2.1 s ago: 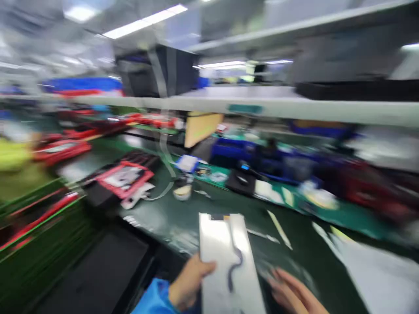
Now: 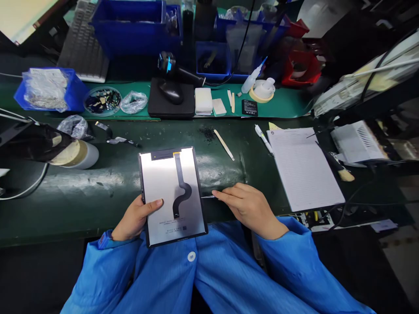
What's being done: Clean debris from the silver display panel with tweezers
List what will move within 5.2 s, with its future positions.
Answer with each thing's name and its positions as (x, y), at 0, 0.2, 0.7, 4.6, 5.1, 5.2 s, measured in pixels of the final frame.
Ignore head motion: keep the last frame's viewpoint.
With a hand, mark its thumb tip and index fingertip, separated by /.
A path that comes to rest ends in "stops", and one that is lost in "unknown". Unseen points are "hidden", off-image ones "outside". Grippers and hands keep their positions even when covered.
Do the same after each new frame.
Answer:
metal tweezers: (213, 195) (214, 196) (216, 196) (233, 171) stops
right hand: (226, 195)/(213, 194) (224, 199)/(211, 194) (223, 200)/(213, 194) (204, 200)/(205, 199) stops

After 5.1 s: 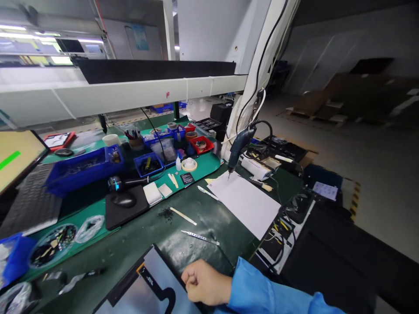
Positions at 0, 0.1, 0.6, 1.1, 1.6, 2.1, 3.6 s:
metal tweezers: (200, 237) (200, 237) (200, 237) (195, 239) (194, 266) (198, 278) (199, 279)
right hand: (188, 296)/(189, 290) (189, 295)/(189, 290) (186, 291)/(186, 294) (192, 252)/(188, 247) (195, 268)/(187, 267) (200, 271)/(190, 278) (199, 282)/(192, 280)

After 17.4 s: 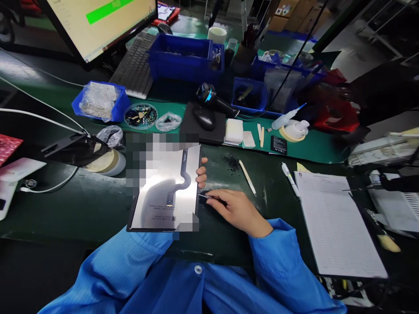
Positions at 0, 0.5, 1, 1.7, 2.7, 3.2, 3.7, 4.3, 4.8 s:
left hand: (194, 164)/(203, 162) (194, 157)/(202, 158) (191, 155)/(200, 159) (191, 156)/(201, 158) stops

